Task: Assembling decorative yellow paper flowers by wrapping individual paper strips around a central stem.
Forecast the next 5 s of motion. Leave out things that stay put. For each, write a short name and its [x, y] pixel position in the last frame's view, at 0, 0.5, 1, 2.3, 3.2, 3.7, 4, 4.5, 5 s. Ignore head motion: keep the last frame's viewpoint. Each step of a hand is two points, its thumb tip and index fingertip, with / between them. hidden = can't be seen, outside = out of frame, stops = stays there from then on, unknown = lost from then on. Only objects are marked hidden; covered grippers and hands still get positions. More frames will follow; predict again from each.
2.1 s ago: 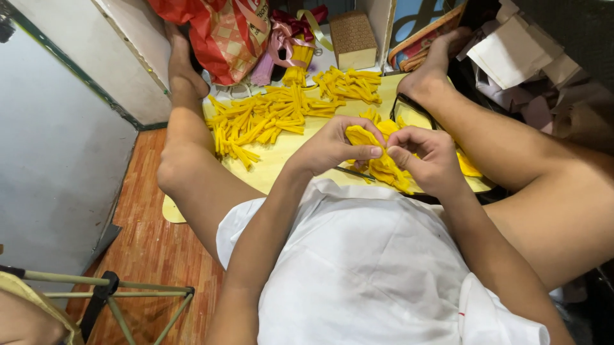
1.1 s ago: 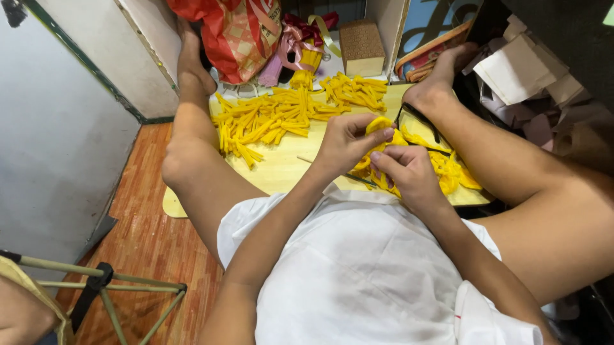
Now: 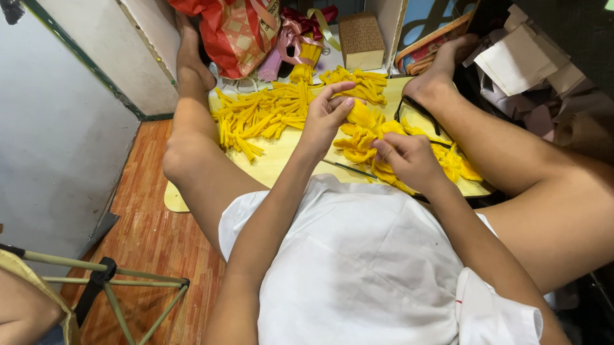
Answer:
yellow pipe-cleaner petal: [361, 114] [343, 111] [371, 126] hidden hidden hidden hidden hidden hidden
yellow pipe-cleaner strip bundle with twisted stems: hidden hidden hidden [377, 78] [388, 130] [383, 129] [385, 139] [368, 121] [357, 94]
left hand: [352, 101]/[352, 84] [332, 98]/[330, 80] [366, 113]/[367, 98] [370, 87]/[370, 77] [392, 140]/[398, 122] [380, 133]/[385, 127] [378, 142]/[386, 134] [361, 124]/[367, 118] [341, 94]/[345, 86]
right hand: [375, 139]/[376, 157] [374, 143]/[378, 165] [377, 141]/[377, 136] [412, 133]/[415, 132] [398, 124]/[400, 118] [421, 125]/[423, 133] [415, 125]/[423, 121] [415, 120]/[417, 126] [410, 138]/[414, 127]

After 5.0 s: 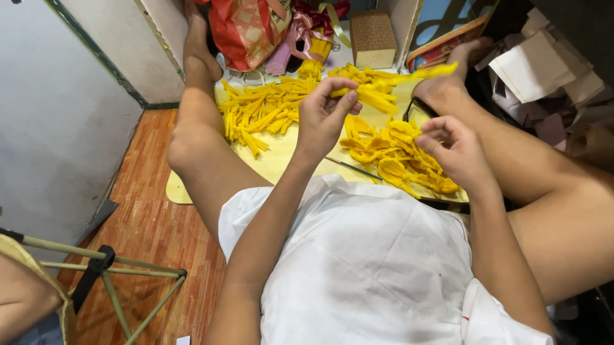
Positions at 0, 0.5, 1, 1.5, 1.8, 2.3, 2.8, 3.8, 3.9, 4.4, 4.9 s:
yellow pipe-cleaner strip bundle with twisted stems: [369, 93] [406, 133] [378, 109] [382, 110] [331, 90] [405, 131] [400, 124] [398, 119] [398, 117] [388, 110] [380, 114]
left hand: [353, 92]/[357, 84] [395, 148]/[388, 147] [387, 118]/[382, 120] [385, 116]/[387, 123] [339, 92]/[342, 99] [394, 148]/[382, 153] [377, 133]/[380, 128] [379, 114]/[381, 123] [378, 113]/[381, 122] [372, 107]/[371, 117] [364, 124]/[363, 127]
right hand: [418, 139]/[424, 129] [431, 123]/[430, 122] [388, 139]/[392, 139] [384, 148]/[392, 154] [371, 167]/[386, 175] [479, 105]/[480, 118] [411, 127]/[420, 131] [408, 128]/[410, 134] [407, 130]/[408, 138] [392, 135]/[399, 141] [392, 137]/[399, 142]

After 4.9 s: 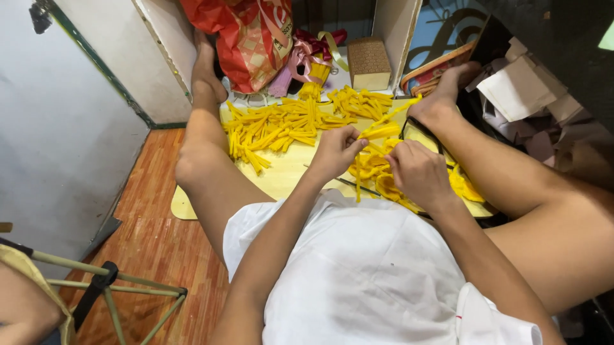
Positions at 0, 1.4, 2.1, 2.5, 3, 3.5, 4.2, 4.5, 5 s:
yellow pipe-cleaner strip bundle with twisted stems: [378, 132] [402, 141] [399, 142] [394, 141] [399, 148] [395, 155] [356, 116] [356, 116] [366, 108]
left hand: [363, 141]/[362, 144] [387, 144]/[383, 151] [384, 145]/[381, 150] [380, 139]/[379, 147] [383, 145]/[381, 153] [380, 153]/[377, 159] [344, 117]/[342, 128] [342, 118]/[333, 130] [369, 125]/[365, 125]
right hand: [389, 154]/[396, 159] [423, 144]/[422, 150] [425, 147]/[421, 149] [421, 148]/[418, 163] [421, 150]/[422, 140] [418, 151]/[414, 157] [403, 170]/[406, 168] [393, 285]/[354, 235] [388, 175]/[388, 163]

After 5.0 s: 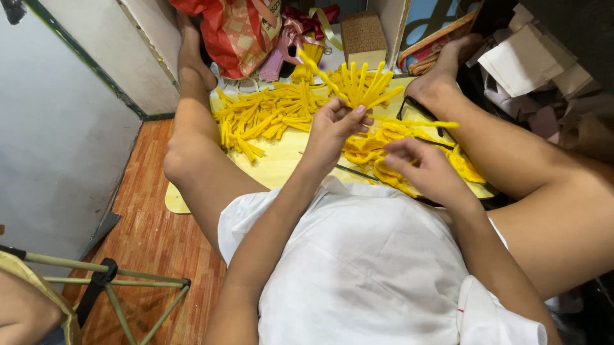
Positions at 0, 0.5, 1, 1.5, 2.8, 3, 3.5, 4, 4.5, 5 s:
yellow pipe-cleaner strip bundle with twisted stems: [361, 90] [407, 122] [404, 126] [404, 127] [387, 132] [391, 139] [392, 155] [387, 172] [386, 183] [383, 147]
left hand: [364, 108]/[360, 108] [401, 144]/[394, 148] [373, 109]/[386, 115] [337, 95]/[360, 101] [397, 147]/[411, 134] [398, 162]/[411, 144] [394, 183]/[420, 164] [387, 197]/[419, 189] [412, 182]/[420, 205] [384, 132]/[413, 114]
right hand: [386, 160]/[385, 147] [410, 133]/[422, 121] [413, 131]/[408, 129] [403, 141]/[406, 141] [393, 158]/[402, 119] [427, 132]/[419, 122] [416, 139]/[415, 140] [395, 156]/[399, 153] [391, 170]/[390, 168] [397, 148]/[385, 154]

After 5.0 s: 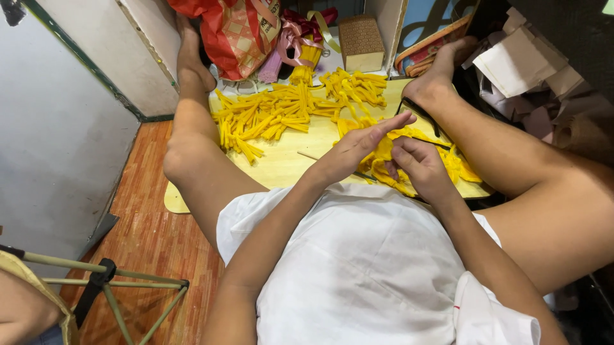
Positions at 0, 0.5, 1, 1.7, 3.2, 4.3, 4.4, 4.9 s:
yellow pipe-cleaner strip bundle with twisted stems: [382, 147] [376, 145] [390, 131] [379, 141] [377, 143] [385, 187] [385, 179] [394, 140]
left hand: [383, 131]/[411, 114] [414, 170]/[423, 117] [391, 141]/[390, 92] [388, 136]/[397, 136] [338, 108]/[402, 108] [399, 157]/[418, 208] [406, 166]/[424, 188] [404, 149]/[408, 130]
right hand: [396, 148]/[384, 153] [410, 132]/[406, 146] [426, 128]/[412, 133] [391, 151]/[394, 156] [397, 148]/[384, 166] [397, 158]/[397, 160] [406, 148]/[404, 151] [419, 143]/[418, 138]

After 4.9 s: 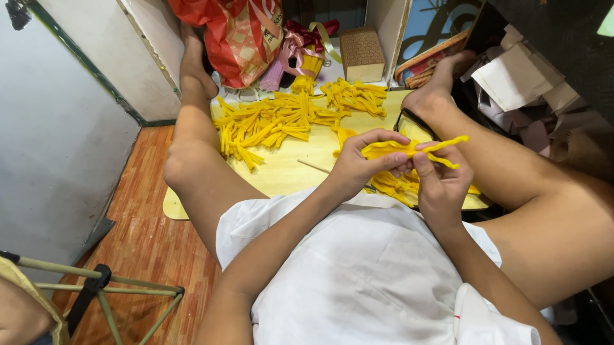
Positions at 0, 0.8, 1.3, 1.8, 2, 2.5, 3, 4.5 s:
yellow pipe-cleaner strip bundle with twisted stems: [394, 149] [367, 136] [389, 176] [383, 150] [387, 153] [386, 145] [374, 149] [375, 157]
left hand: [405, 158]/[409, 140] [378, 135]/[377, 124] [410, 195]/[413, 187] [401, 155]/[402, 148] [403, 159]/[403, 153] [395, 151]/[395, 142] [388, 151]/[389, 139] [383, 169]/[383, 146]
right hand: [419, 154]/[418, 148] [414, 147]/[417, 148] [428, 141]/[432, 146] [467, 150]/[451, 134] [428, 156]/[430, 145] [421, 153]/[429, 149] [385, 167]/[387, 169] [402, 160]/[393, 165]

